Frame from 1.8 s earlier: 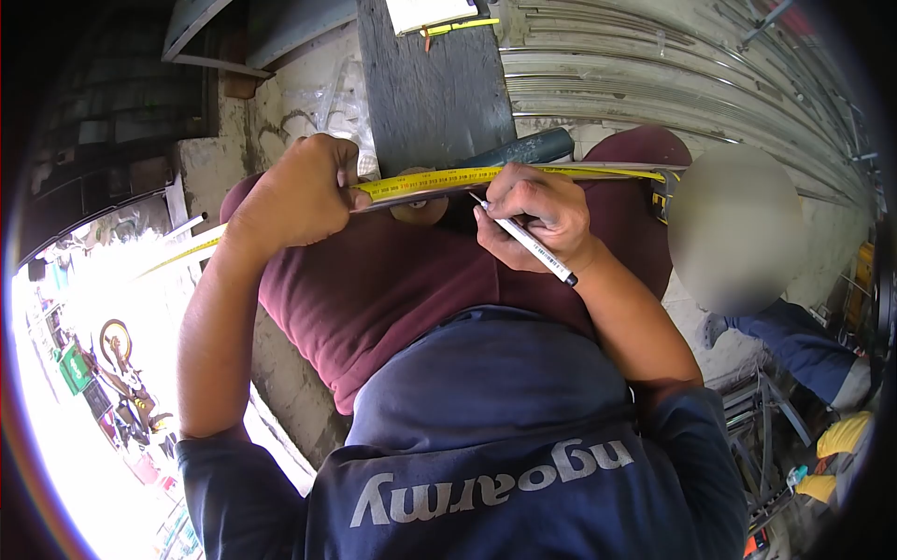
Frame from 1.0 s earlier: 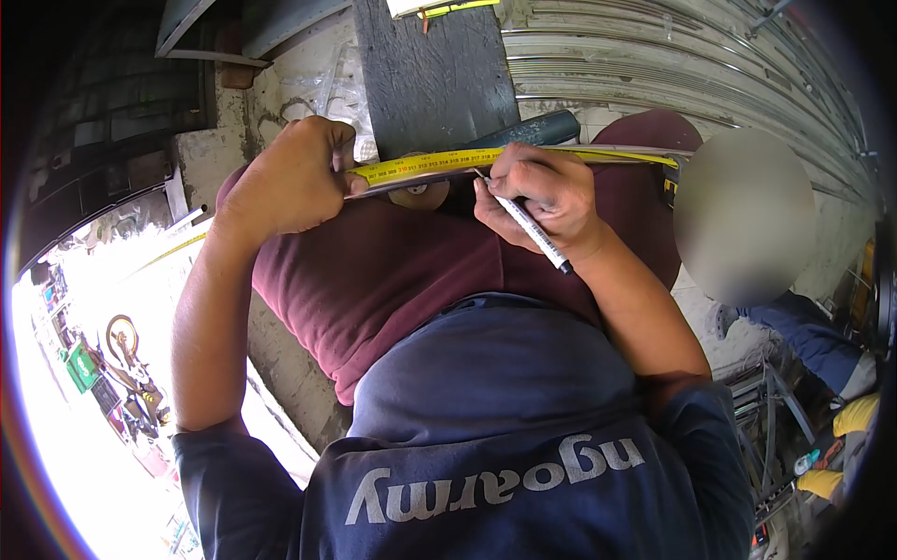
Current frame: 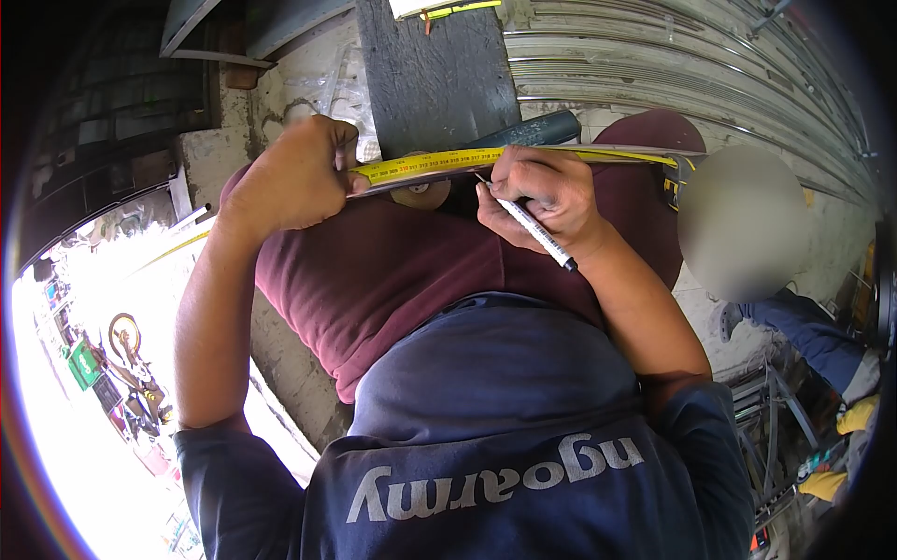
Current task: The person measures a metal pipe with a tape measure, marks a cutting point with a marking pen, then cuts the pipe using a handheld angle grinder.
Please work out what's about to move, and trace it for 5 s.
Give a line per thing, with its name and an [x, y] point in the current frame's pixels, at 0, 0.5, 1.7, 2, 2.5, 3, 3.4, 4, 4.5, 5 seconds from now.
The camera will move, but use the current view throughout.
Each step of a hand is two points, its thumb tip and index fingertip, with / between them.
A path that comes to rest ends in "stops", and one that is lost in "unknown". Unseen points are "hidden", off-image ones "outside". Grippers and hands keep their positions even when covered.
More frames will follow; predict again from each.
long shiny metal pipe: [448, 175] [447, 175] [448, 175] [450, 173] [460, 171] [459, 170] [458, 169] [430, 173] stops
white marking pen: [531, 224] [527, 223] [528, 224] [536, 232] [582, 242] [574, 241] [575, 241] [708, 543] outside outside
right hand: [484, 191]/[514, 193] [482, 188]/[511, 190] [484, 187]/[512, 191] [482, 199]/[505, 202] [533, 205]/[550, 203] [527, 206]/[543, 202] [527, 205]/[542, 200] outside/[635, 512] outside [636, 482]/[633, 488]

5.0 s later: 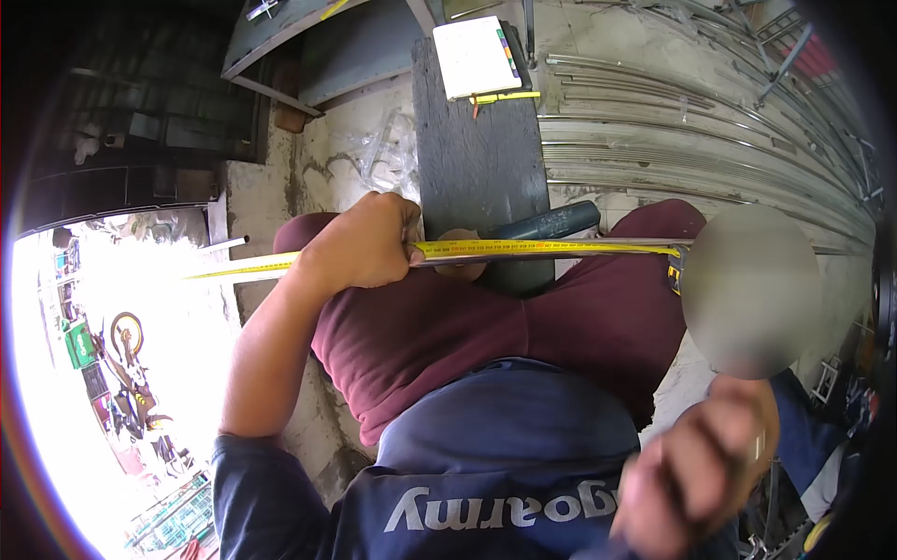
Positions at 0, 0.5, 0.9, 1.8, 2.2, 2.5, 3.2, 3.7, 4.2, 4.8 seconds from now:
long shiny metal pipe: [484, 258] [513, 262] [491, 265] [504, 272] [509, 273] [509, 274] [484, 278] [475, 290] [433, 257] [439, 257]
yellow and black tape measure: [676, 274] [695, 279] [682, 281] [644, 259] [647, 261] [667, 265] [685, 295] [660, 221] [583, 175] [586, 186]
white marking pen: [664, 519] [649, 524] [721, 418] [686, 158] [669, 133] [699, 114] [714, 267] hidden hidden hidden
left hand: [406, 255]/[396, 243] [408, 254]/[398, 244] [409, 258]/[396, 247] [410, 263]/[400, 245] [409, 265]/[396, 251] [408, 261]/[391, 247] [406, 268]/[385, 253] [367, 118]/[345, 108] [378, 242]/[353, 275] [388, 271]/[362, 262]
right hand: [636, 470]/[634, 465] [615, 475]/[630, 465] outside/[608, 553] [741, 94]/[664, 135] [723, 68]/[616, 64] [751, 63]/[664, 57] [680, 297]/[705, 252] [636, 238]/[655, 172] [597, 206]/[595, 155] [579, 213]/[582, 130]

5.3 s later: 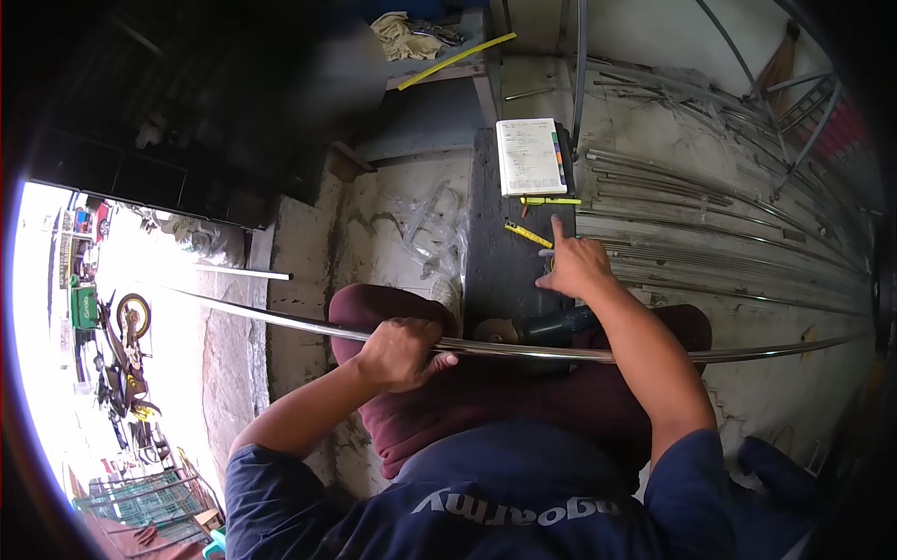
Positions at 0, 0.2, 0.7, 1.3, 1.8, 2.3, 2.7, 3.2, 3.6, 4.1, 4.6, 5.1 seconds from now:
long shiny metal pipe: [491, 349] [501, 349] [501, 349] [501, 349] [521, 351] [498, 353] [500, 352] [501, 356] [505, 352] [512, 346] [523, 348] [522, 349]
yellow and black tape measure: [552, 262] [550, 258] [524, 246] [533, 254] stops
white marking pen: hidden hidden hidden [537, 214] [586, 352] [590, 357] [553, 372] [540, 380] [552, 382] [578, 375] [583, 389] [589, 390]
flexible yellow strip: [455, 59] [455, 59] [453, 59] [463, 200] [368, 332] [508, 366] [516, 354] [507, 377] [510, 394] [520, 376] [539, 378] [536, 379]
left hand: [456, 359]/[430, 342] [454, 273]/[439, 258] [440, 75]/[436, 68] [415, 255]/[408, 252] [397, 347]/[410, 318] [503, 396]/[502, 405] [510, 394]/[506, 397] [510, 397]/[507, 391] [526, 396]/[525, 335] [536, 379]/[537, 366] [547, 378]/[552, 371] [549, 384]/[549, 362]
right hand: [543, 287]/[563, 218] [542, 281]/[562, 218] [525, 259]/[519, 197] [548, 216]/[547, 206] [560, 368]/[573, 346] [550, 381]/[577, 354] [550, 379]/[548, 370] [538, 384]/[513, 364] [543, 392]/[520, 364] [551, 387]/[568, 368] [553, 408]/[566, 390] [556, 405]/[571, 388]

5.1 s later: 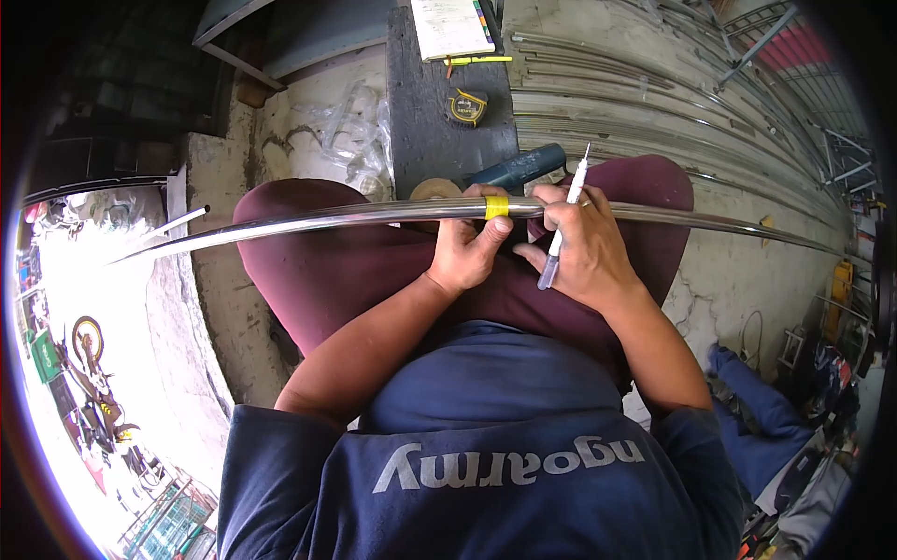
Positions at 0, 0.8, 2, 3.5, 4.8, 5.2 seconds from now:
long shiny metal pipe: [469, 209] [458, 218] stops
white marking pen: [565, 221] [541, 210] [539, 212] [539, 210] [540, 221] [586, 213]
flexible yellow strip: [496, 207] [477, 216] stops
left hand: [514, 220]/[506, 200] [477, 223]/[491, 244] [476, 228]/[492, 250] stops
right hand: [527, 251]/[544, 215] [512, 233]/[532, 205] [510, 227]/[531, 209] [519, 228]/[518, 206] [525, 232]/[502, 203] [550, 210]/[542, 166]

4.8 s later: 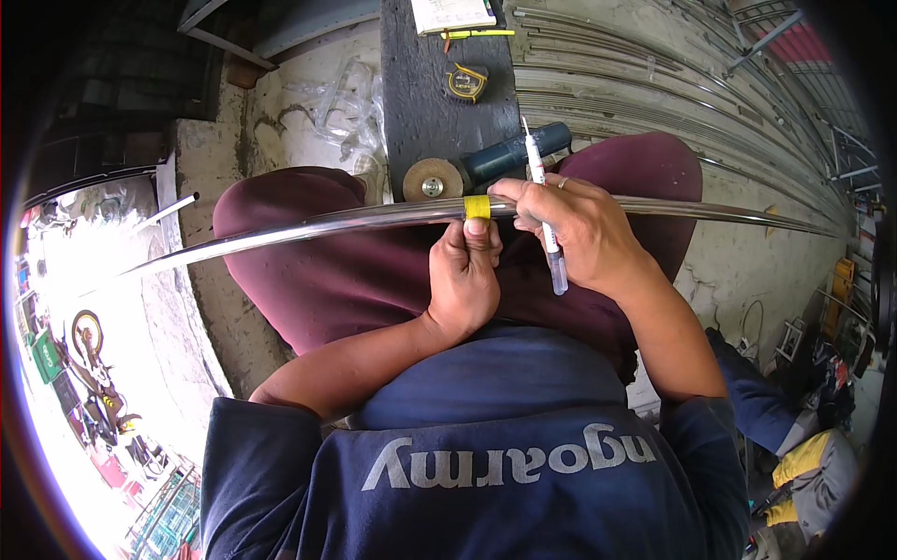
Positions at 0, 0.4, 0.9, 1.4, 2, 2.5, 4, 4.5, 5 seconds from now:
white marking pen: [545, 210] [600, 207] [601, 249] [599, 243] [573, 262] [561, 273] [557, 259] [568, 239] [572, 220]
right hand: [529, 221]/[504, 190] [559, 203]/[550, 152] [538, 249]/[540, 218] [531, 249]/[542, 218] [520, 255]/[527, 228] [515, 264]/[523, 231] [509, 254]/[516, 223] [509, 242]/[521, 214] [509, 225]/[524, 198]

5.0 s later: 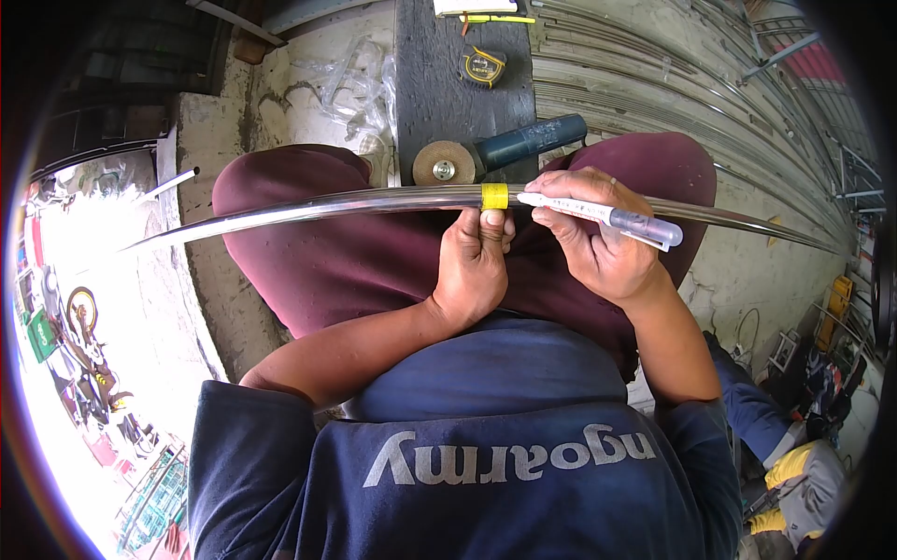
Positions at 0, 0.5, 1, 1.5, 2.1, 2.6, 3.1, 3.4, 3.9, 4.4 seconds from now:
white marking pen: [597, 214] [628, 162] [540, 128] [515, 148] [506, 136] [511, 109] [517, 98] [520, 94] [526, 96] [576, 85]
flexible yellow strip: [495, 196] [494, 196] [496, 196] [495, 197] [496, 197] [495, 197] [494, 197] [494, 196] [494, 196] [472, 196]
left hand: [498, 205]/[509, 226] [500, 205]/[508, 229] [499, 205]/[511, 227] [500, 206]/[509, 228] [499, 203]/[509, 227] [500, 204]/[508, 227] [499, 205]/[509, 227] [501, 206]/[509, 227] [499, 205]/[507, 229] [475, 201]/[491, 218]
right hand: [531, 215]/[549, 187] [570, 162]/[578, 150] [512, 139]/[523, 159] [496, 157]/[508, 171] [489, 141]/[502, 163] [494, 124]/[507, 136] [504, 118]/[512, 128] [505, 117]/[513, 130] [511, 111]/[515, 126] [543, 98]/[545, 102]

